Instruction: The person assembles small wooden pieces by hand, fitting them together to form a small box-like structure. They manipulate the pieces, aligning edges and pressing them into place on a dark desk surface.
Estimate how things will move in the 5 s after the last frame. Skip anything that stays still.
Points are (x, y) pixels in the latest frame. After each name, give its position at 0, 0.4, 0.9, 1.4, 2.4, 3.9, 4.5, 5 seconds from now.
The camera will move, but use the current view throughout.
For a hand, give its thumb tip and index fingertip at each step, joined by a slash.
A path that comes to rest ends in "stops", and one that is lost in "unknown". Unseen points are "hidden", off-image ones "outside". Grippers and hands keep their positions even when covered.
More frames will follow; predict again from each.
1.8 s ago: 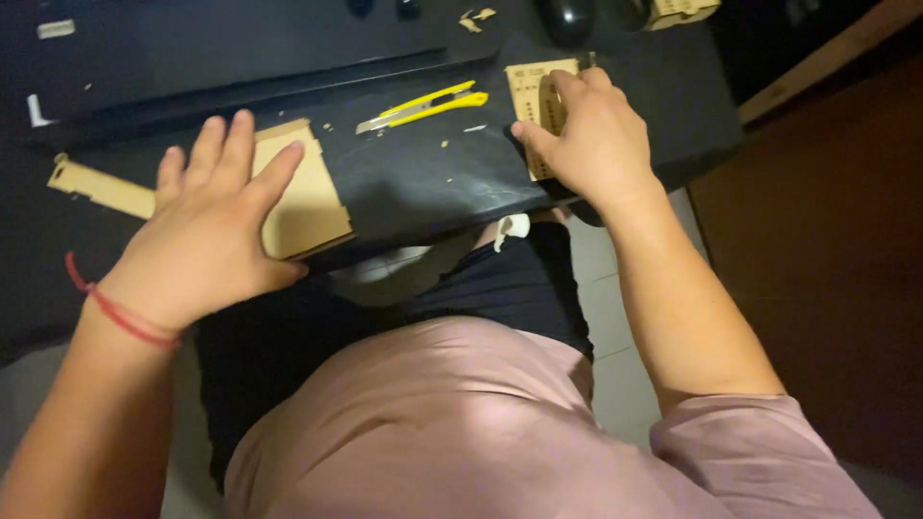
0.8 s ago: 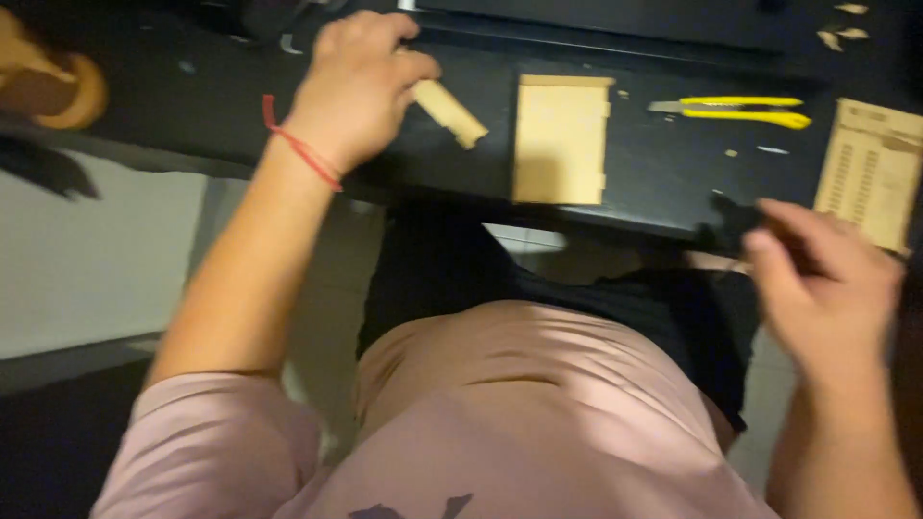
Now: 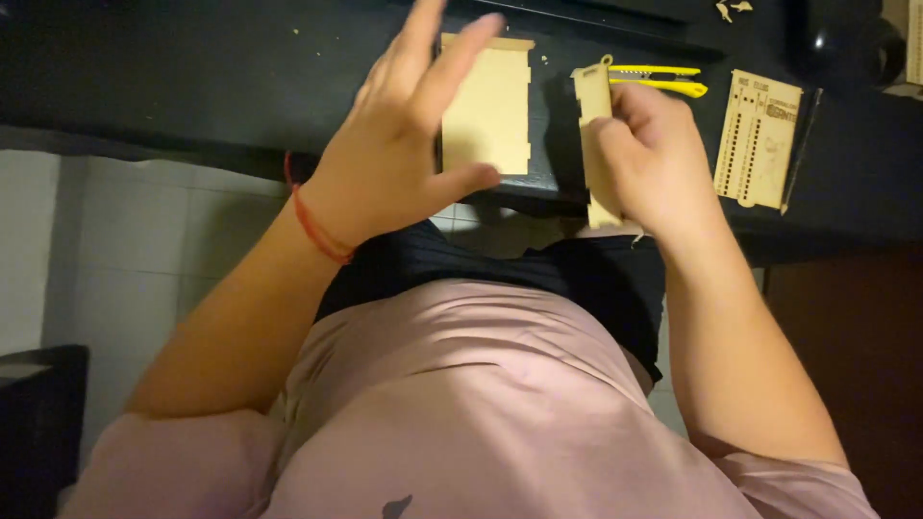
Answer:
long wooden side strip with loop: (597, 144) (551, 102) (541, 100) (540, 101) stops
left hand: (507, 180)/(497, 39) (489, 200)/(469, 88) (487, 194)/(472, 103) (486, 194)/(465, 117) (488, 191)/(464, 98) (484, 191)/(459, 115) (485, 191)/(464, 89) (489, 189)/(484, 70)
right hand: (599, 127)/(584, 135) (556, 86)/(537, 55) (543, 87)/(528, 53) (539, 87)/(523, 57) (538, 95)/(522, 61) (544, 97)/(528, 70) (547, 101)/(531, 64) (539, 95)/(530, 74)

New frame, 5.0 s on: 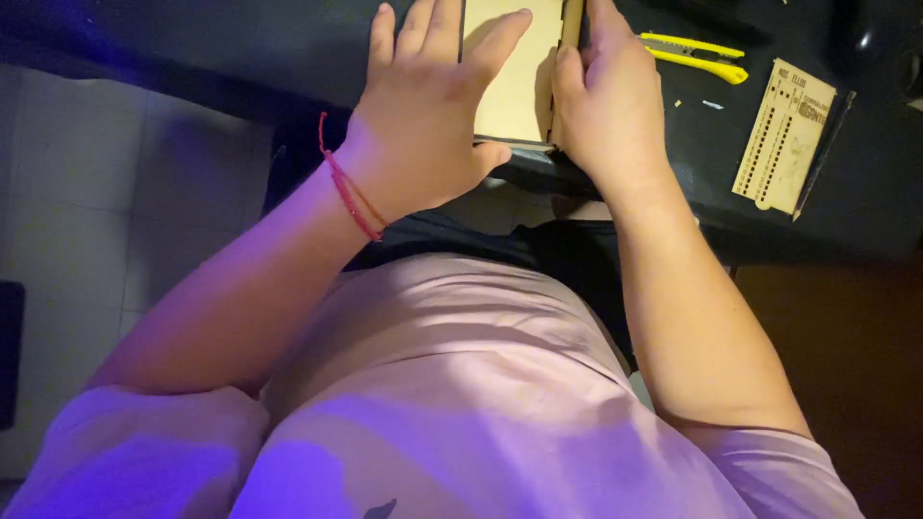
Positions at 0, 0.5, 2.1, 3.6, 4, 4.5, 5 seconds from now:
long wooden side strip with loop: (567, 66) (561, 76) (549, 99) (568, 62) stops
short notched wooden end piece: (512, 144) (512, 138) (520, 143) (518, 135) (519, 140) (504, 136) (411, 30)
left hand: (503, 157)/(521, 15) (529, 156)/(504, 108) (530, 150)/(492, 143) (535, 145)/(508, 135) (533, 152)/(508, 140) (523, 154)/(505, 133) (461, 22)/(452, 23)
right hand: (576, 55)/(567, 28) (579, 41)/(589, 76) (584, 83)/(576, 90) (537, 156)/(551, 106) (550, 152)/(546, 122) (554, 128)/(552, 118) (532, 149)/(554, 101)

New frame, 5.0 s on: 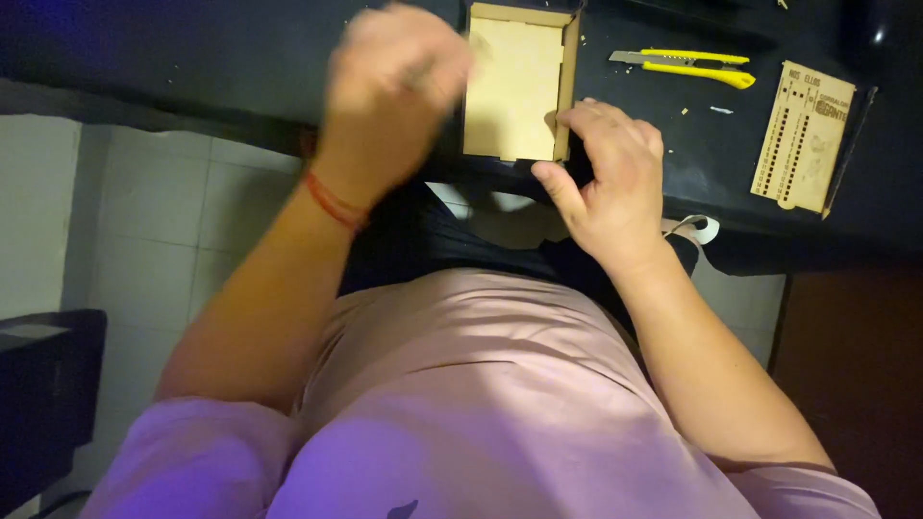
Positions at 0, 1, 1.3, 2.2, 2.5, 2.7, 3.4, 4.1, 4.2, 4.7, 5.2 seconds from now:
open wooden box base with walls: (515, 84) (515, 84) (516, 81) (547, 89) (606, 134) (660, 179) (693, 251) (690, 145) (700, 146) (735, 166) (756, 189)
long wooden side strip with loop: (567, 87) (566, 86) (566, 83) (606, 86) (663, 131) (724, 176) (794, 245) (751, 158) (760, 160) (803, 177) (846, 175)
short notched wooden end piece: (421, 72) (358, 38) stops
left hand: (466, 61)/(457, 63) (476, 64)/(476, 16) (476, 45)/(466, 18) outside (611, 128)/(604, 101) (644, 223)/(633, 193) (667, 322)/(677, 296) (713, 106)/(690, 97) (713, 147)/(690, 112) (743, 193)/(721, 165) (718, 211)/(734, 210)
right hand: (536, 166)/(558, 122) (554, 150)/(573, 77) (553, 149)/(569, 82) (579, 156)/(623, 87) (622, 158)/(668, 91) (666, 174)/(692, 132) (697, 232)/(724, 180) (723, 137)/(785, 39) (725, 144)/(785, 49) (743, 176)/(805, 92) (739, 216)/(804, 102)

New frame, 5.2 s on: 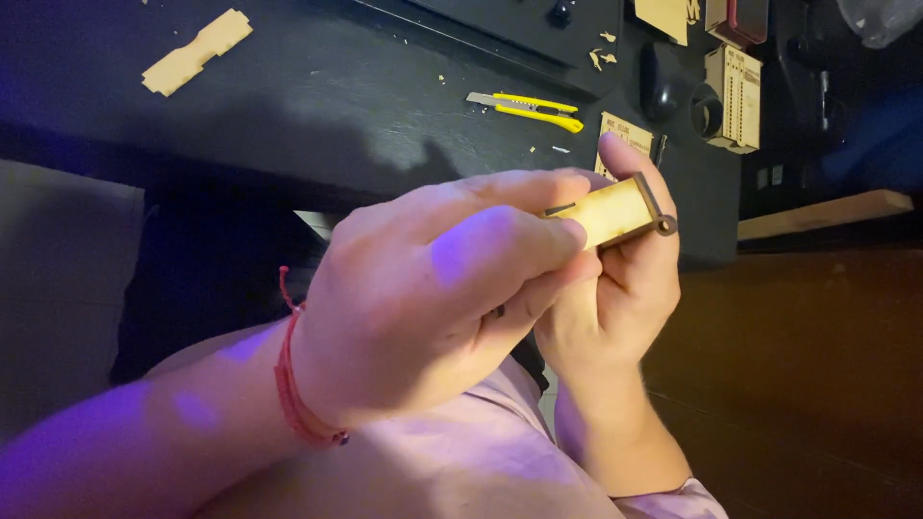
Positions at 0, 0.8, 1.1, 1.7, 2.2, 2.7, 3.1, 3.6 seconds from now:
open wooden box base with walls: (584, 228) (514, 231) (504, 230) (479, 178) (496, 194) (408, 139) (382, 114) (379, 123)
long wooden side strip with loop: (646, 213) (566, 241) (561, 231) (546, 197) (558, 218) (459, 160) (429, 122) (427, 128)
left hand: (557, 248)/(568, 247) (531, 152)/(514, 165) (521, 145)/(528, 169) (435, 120)/(451, 129) (436, 183)/(470, 182) (370, 112)/(400, 102) (343, 78)/(283, 88) (355, 78)/(299, 121)
right hand: (576, 249)/(615, 154) (597, 223)/(574, 136) (587, 219)/(579, 133) (562, 163)/(552, 100) (581, 201)/(572, 114) (466, 113)/(446, 103) (433, 76)/(427, 83) (438, 74)/(441, 105)

